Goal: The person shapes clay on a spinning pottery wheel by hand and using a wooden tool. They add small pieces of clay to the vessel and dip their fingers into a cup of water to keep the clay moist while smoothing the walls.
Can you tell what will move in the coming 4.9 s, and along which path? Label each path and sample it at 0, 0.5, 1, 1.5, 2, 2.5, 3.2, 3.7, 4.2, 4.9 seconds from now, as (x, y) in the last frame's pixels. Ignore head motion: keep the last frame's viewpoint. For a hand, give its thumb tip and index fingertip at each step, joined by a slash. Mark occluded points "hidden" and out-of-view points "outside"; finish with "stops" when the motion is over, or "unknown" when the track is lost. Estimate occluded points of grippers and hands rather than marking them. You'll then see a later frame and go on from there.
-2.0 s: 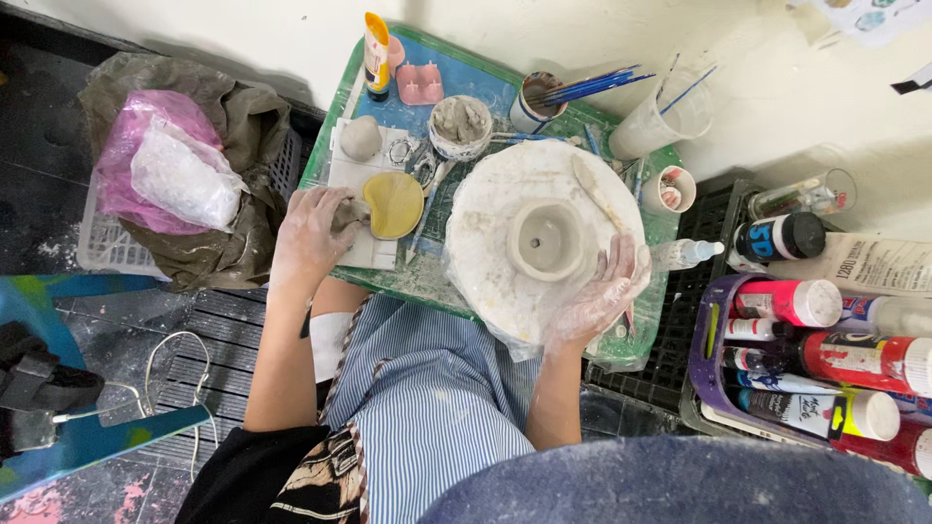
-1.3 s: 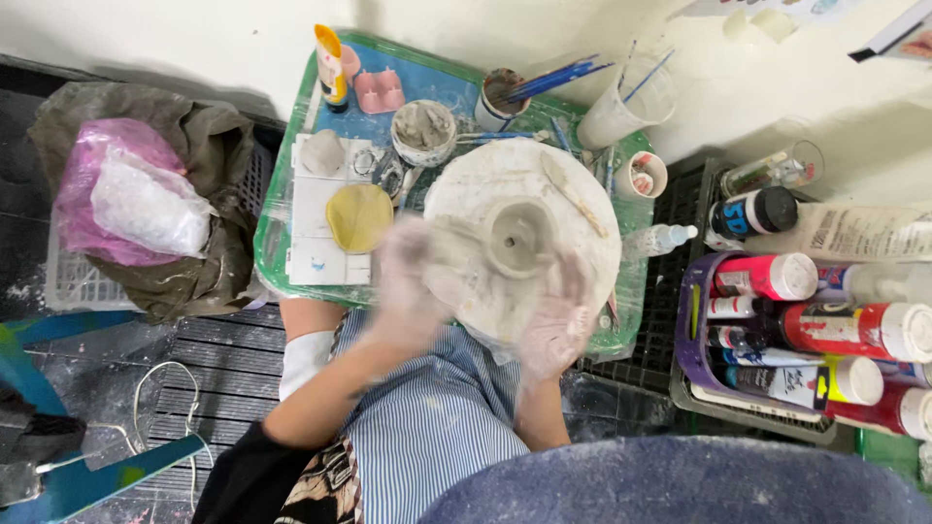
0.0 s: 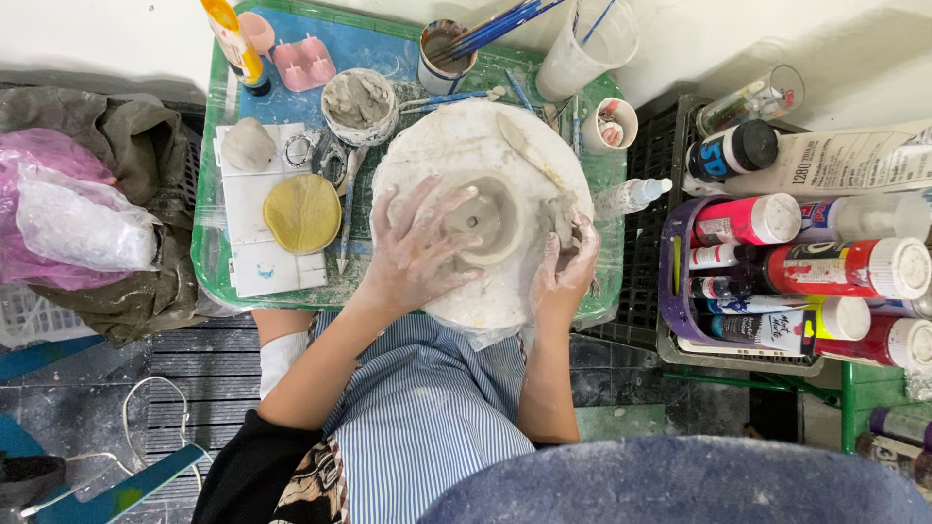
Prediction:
rough gray clay lump: (559, 220) (558, 216) (558, 217) (561, 216) (549, 213) (549, 213) (574, 214) (560, 264) (575, 292) (574, 276)
left hand: (482, 272)/(472, 236) (480, 275)/(465, 239) (509, 286)/(505, 233) (497, 269)/(476, 253) (466, 282)/(429, 186) (475, 272)/(445, 187) (430, 289)/(406, 235) (562, 334)/(576, 283) (560, 373)/(575, 314) (398, 257)/(390, 227)
right hand: (556, 235)/(577, 214) (545, 234)/(575, 212) (544, 235)/(572, 213) (546, 235)/(574, 212) (585, 268)/(619, 242) (530, 276)/(576, 226) (568, 207)/(594, 174) (611, 284)/(569, 244) (624, 287)/(579, 257) (631, 265)/(589, 260)

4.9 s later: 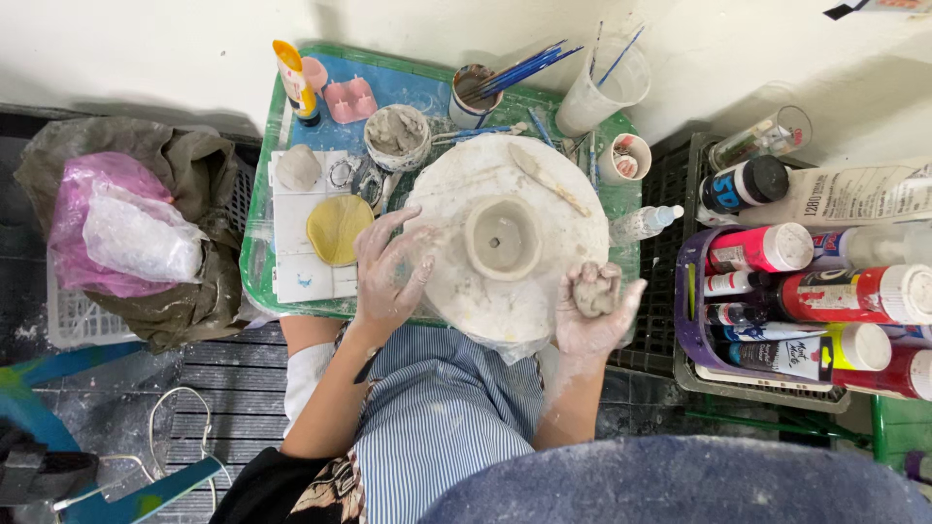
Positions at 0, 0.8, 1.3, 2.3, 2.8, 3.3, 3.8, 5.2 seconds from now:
rough gray clay lump: (594, 293) (585, 276) (582, 288) (524, 317) (411, 280) (416, 282) (420, 269) (465, 335)
small gray clay pot: (502, 237) (502, 237) (502, 237) (502, 237) (502, 237) (502, 237) (502, 237) (529, 249)
left hand: (430, 265)/(425, 237) (443, 281)/(441, 232) (439, 282)/(431, 224) (515, 366)/(500, 322) (413, 281)/(411, 266) (417, 275)/(424, 270) (431, 283)/(423, 249) (467, 314)/(487, 330)
right hand: (649, 284)/(608, 278) (586, 293)/(595, 256) (588, 298)/(593, 261) (625, 358)/(573, 263) (585, 339)/(566, 288) (554, 295)/(582, 265) (494, 308)/(549, 250) (511, 318)/(577, 253)

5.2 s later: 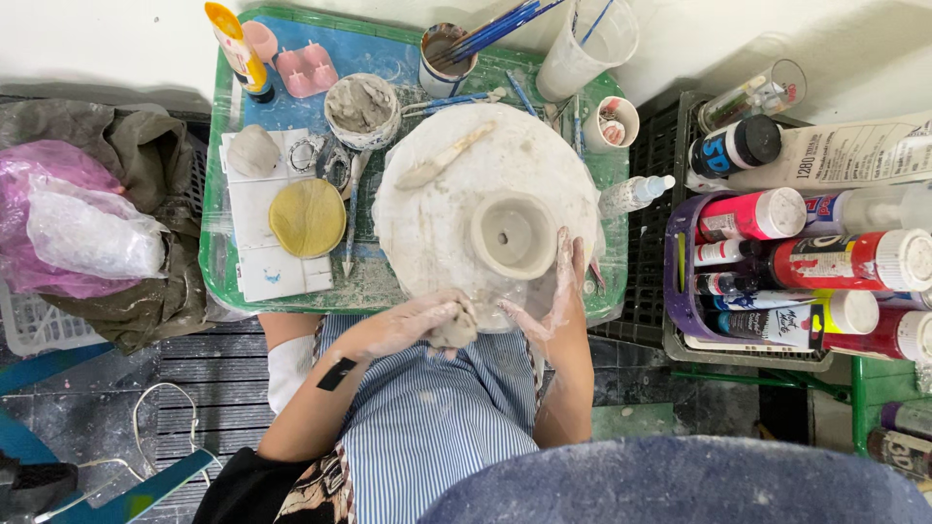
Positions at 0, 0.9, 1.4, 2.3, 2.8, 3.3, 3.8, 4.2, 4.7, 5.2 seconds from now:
rough gray clay lump: (451, 326) (437, 272) (421, 251) hidden hidden hidden hidden hidden (477, 270) (477, 270)
small gray clay pot: (514, 234) (513, 234) (513, 234) (507, 241) (500, 242) (509, 236) (523, 234) (529, 219) (535, 216) (539, 213)
left hand: (453, 304)/(474, 319) (417, 243)/(456, 257) (423, 252)/(437, 231) (517, 296)/(489, 189) (515, 298)/(476, 190) (490, 278)/(465, 183) (494, 275)/(474, 194) (511, 279)/(480, 207) (484, 291)/(467, 217) (518, 303)/(473, 204)
right hand: (499, 305)/(565, 234) (589, 307)/(569, 262) (579, 284)/(588, 223) (572, 270)/(587, 214) (593, 273)/(582, 210) (638, 252)/(603, 191) (671, 232)/(637, 169) (643, 226)/(617, 174) (627, 223)/(597, 169) (621, 254)/(608, 207)

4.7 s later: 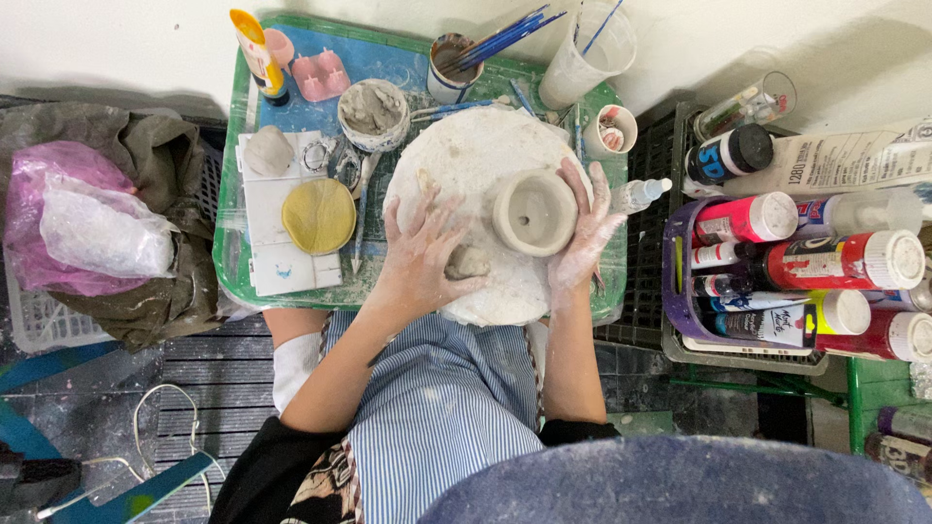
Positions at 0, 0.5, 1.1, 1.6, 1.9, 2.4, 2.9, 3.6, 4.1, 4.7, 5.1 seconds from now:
rough gray clay lump: (467, 263) (467, 263) (467, 263) (498, 268) (489, 264) (446, 203) (449, 177) hidden hidden (467, 165) (467, 165)
left hand: (485, 286)/(468, 213) (518, 297)/(474, 200) (501, 288)/(475, 193) (505, 299)/(492, 230) (487, 297)/(468, 243) (451, 237)/(409, 185) (460, 211)/(434, 142) (492, 247)/(511, 201) (490, 246)/(516, 186) (518, 272)/(479, 193) (508, 270)/(481, 192)
right hand: (624, 218)/(595, 166) (619, 249)/(606, 204) (554, 255)/(645, 239) (507, 240)/(625, 206) (501, 232)/(608, 197) (511, 236)/(608, 193) (528, 237)/(614, 174) (528, 239)/(611, 171) (525, 242)/(606, 170) (519, 259)/(607, 179) (517, 269)/(600, 187)

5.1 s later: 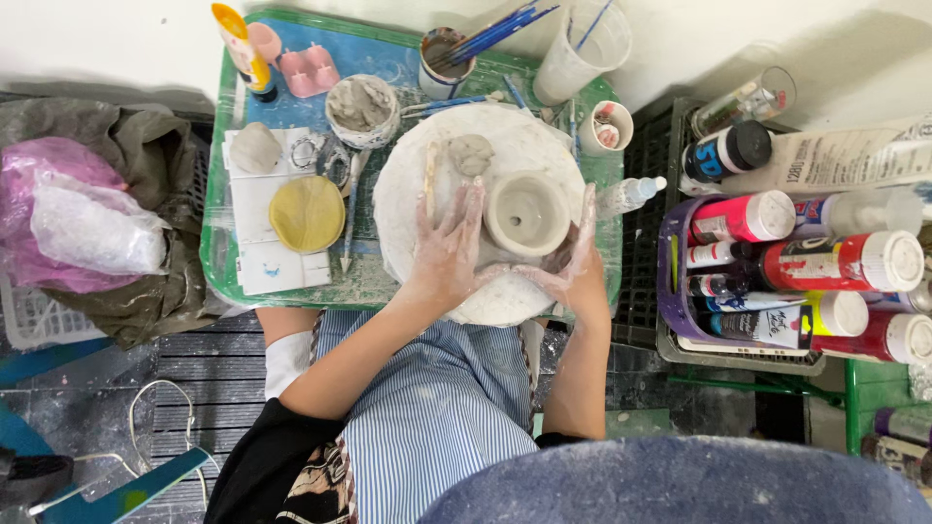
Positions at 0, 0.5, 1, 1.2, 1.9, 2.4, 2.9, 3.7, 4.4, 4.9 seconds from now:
small gray clay pot: (527, 214) (532, 217) (516, 230) stops
round white pottery wheel: (482, 213) (488, 218) (476, 230) stops
white tub of gray clay: (361, 109) (361, 109) (364, 117) (355, 110) (166, 261) (185, 268) (185, 253) (234, 247) stops
left hand: (504, 270)/(476, 190) (492, 258)/(444, 180) (387, 160)/(332, 42) (377, 150)/(308, 22) (216, 300)/(84, 221) (230, 298)/(75, 233) (235, 293)/(81, 219) (347, 109)/(352, 57) (346, 112)/(369, 60) (321, 93)/(341, 20)
right hand: (513, 269)/(597, 187) (551, 283)/(633, 205) (613, 266)/(642, 220) (609, 270)/(639, 223) (422, 312)/(447, 275) (282, 249)/(271, 186) (290, 251)/(269, 200) (409, 289)/(410, 248) (416, 290)/(425, 263) (428, 287)/(444, 260)

